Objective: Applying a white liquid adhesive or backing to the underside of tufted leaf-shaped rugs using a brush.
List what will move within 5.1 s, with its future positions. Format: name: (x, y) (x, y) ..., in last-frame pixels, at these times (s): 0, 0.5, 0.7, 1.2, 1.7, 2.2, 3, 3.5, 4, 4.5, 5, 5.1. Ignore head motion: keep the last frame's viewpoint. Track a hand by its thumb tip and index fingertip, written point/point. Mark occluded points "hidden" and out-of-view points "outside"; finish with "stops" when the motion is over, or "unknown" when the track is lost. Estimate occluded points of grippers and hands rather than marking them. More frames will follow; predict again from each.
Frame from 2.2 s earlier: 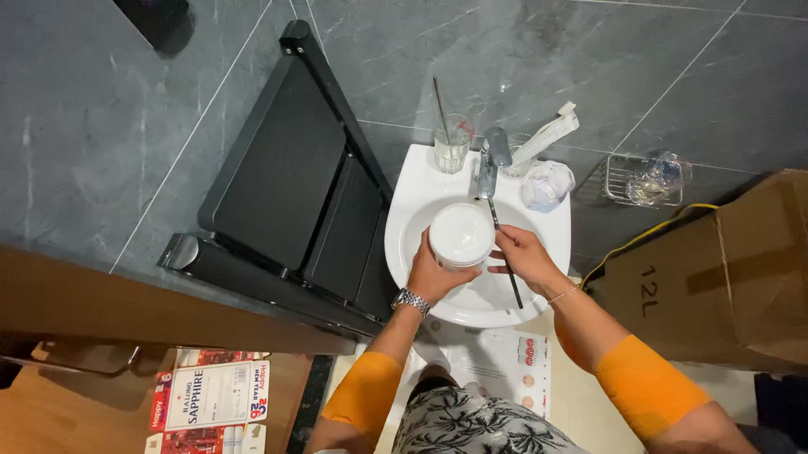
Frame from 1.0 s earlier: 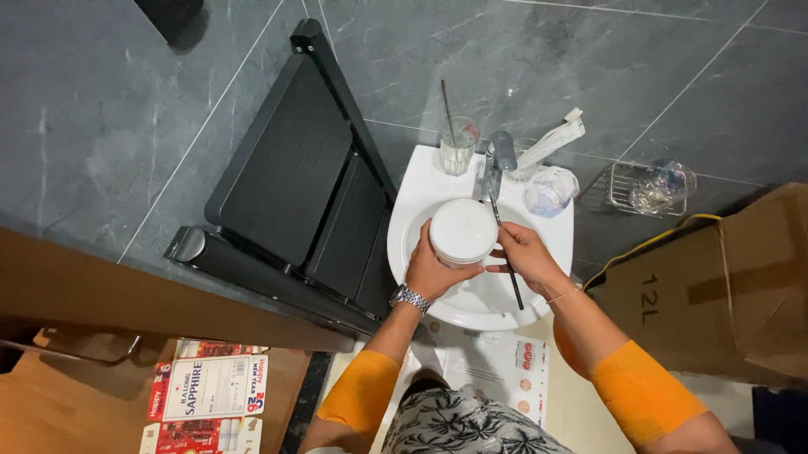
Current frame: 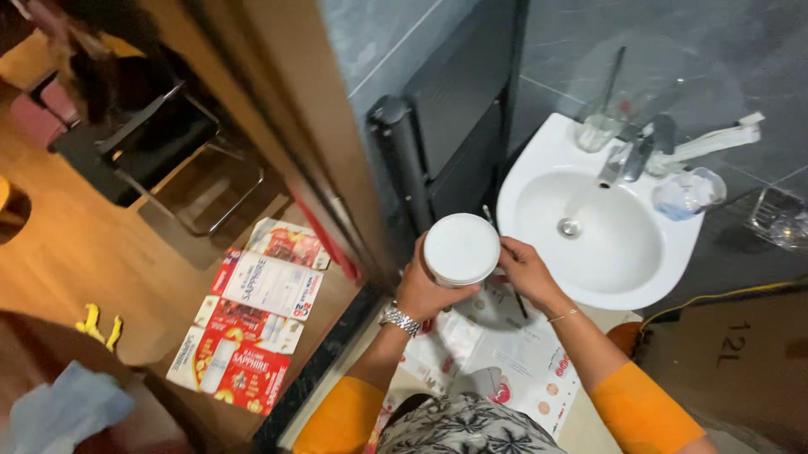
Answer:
white plastic jar of adhesive: (461, 251) (310, 290) (249, 287) (92, 227) outside outside outside outside outside outside outside outside
thin dark stirring stick: (506, 261) (359, 282) (308, 279) (151, 210) (46, 162) outside outside outside outside outside outside outside
left hand: (474, 288)/(436, 230) (322, 333)/(274, 283) (261, 322)/(206, 285) (96, 240)/(36, 220) outside outside outside outside outside outside outside outside
right hand: (495, 249)/(484, 245) (344, 278)/(339, 281) (287, 270)/(283, 274) (135, 208)/(135, 214) outside/(1, 164) outside outside outside outside outside outside outside

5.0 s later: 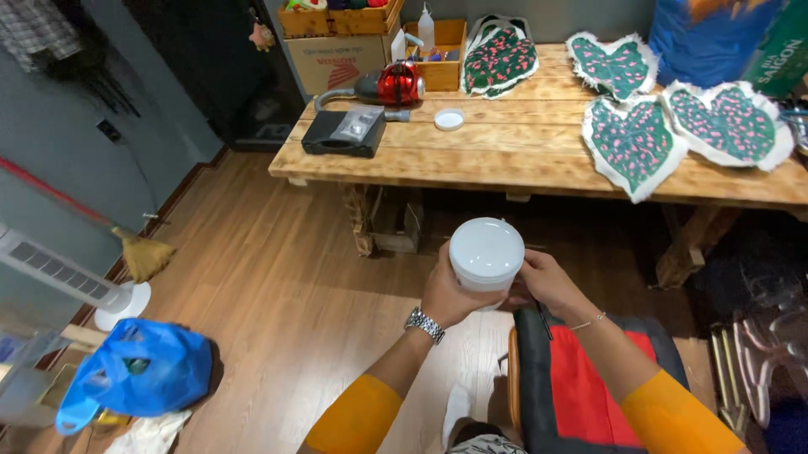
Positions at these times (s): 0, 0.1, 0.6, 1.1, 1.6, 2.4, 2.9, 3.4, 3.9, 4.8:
white plastic jar of adhesive: (486, 256) (484, 228) (476, 141) (459, 89) (427, 65) (392, 52) (401, 53) (429, 61) (468, 80) (502, 118)
thin dark stirring stick: (528, 282) (525, 253) (505, 168) (488, 118) (465, 76) (424, 51) (450, 14) (533, 126) (526, 115) (531, 131)
white rectangular tray: (399, 45) (399, 45) (399, 45) (399, 45) (399, 45) (400, 49) (427, 12) (502, 114) (495, 113) (499, 97)
left hand: (505, 294)/(465, 237) (499, 261)/(463, 207) (480, 154)/(458, 121) (463, 106)/(447, 79) (439, 76)/(415, 63) (401, 58)/(383, 50) (410, 62)/(393, 49) (436, 72)/(423, 56) (476, 91)/(459, 76) (509, 122)/(486, 103)
right hand: (510, 256)/(499, 263) (507, 230)/(496, 237) (496, 150)/(488, 156) (481, 104)/(475, 110) (453, 70)/(452, 78) (409, 63)/(398, 55) (439, 17)/(440, 19) (523, 128)/(533, 124) (517, 112)/(511, 118) (522, 126)/(512, 125)

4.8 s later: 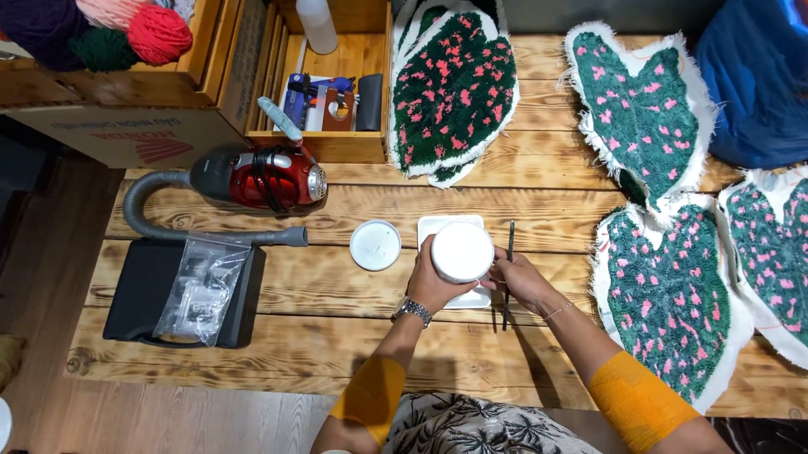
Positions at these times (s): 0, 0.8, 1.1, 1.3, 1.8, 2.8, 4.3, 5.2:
thin dark stirring stick: (509, 275) (508, 273) (507, 270) (512, 269) (526, 252) (558, 214) (475, 248) (474, 261)
left hand: (475, 285)/(433, 231) (475, 285)/(435, 232) (474, 286)/(432, 232) (474, 290)/(437, 232) (442, 290)/(414, 251) (471, 297)/(438, 250) (473, 297)/(441, 241) (472, 297)/(441, 241)
right hand: (495, 263)/(478, 251) (492, 259)/(475, 243) (491, 257)/(474, 242) (496, 257)/(484, 240) (519, 238)/(510, 231) (563, 209)/(547, 211) (477, 248)/(475, 243) (476, 256)/(475, 252)

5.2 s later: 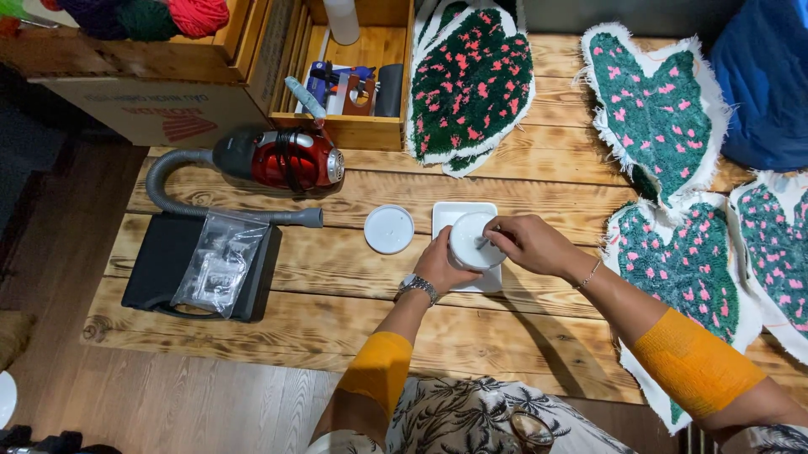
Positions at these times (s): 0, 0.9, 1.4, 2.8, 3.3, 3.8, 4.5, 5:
thin dark stirring stick: (486, 240) (485, 226) (487, 226) (485, 231) (496, 223) stops
right hand: (488, 235)/(487, 232) (486, 226)/(484, 222) (487, 227)/(485, 225) (487, 232)/(485, 228) (499, 222)/(496, 218) (504, 205)/(502, 210) (501, 217)/(498, 216) (503, 212)/(501, 215)

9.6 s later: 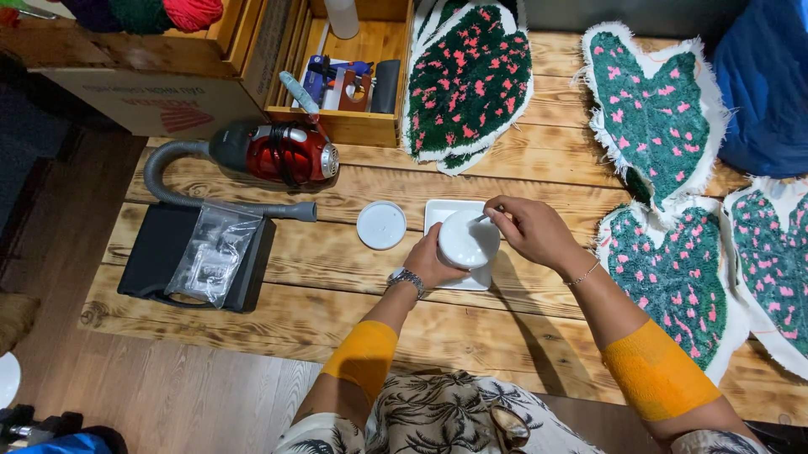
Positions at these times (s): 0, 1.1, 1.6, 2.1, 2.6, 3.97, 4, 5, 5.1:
thin dark stirring stick: (484, 217) (495, 233) (478, 220) (482, 239) (492, 228) (487, 218) (488, 220) (489, 206) (486, 205)
right hand: (491, 214)/(489, 213) (497, 229)/(496, 229) (483, 219)/(481, 217) (482, 230)/(482, 231) (494, 226)/(495, 224) (492, 219)/(491, 215) (493, 221)/(493, 216) (503, 190)/(505, 192) (501, 189)/(503, 191)

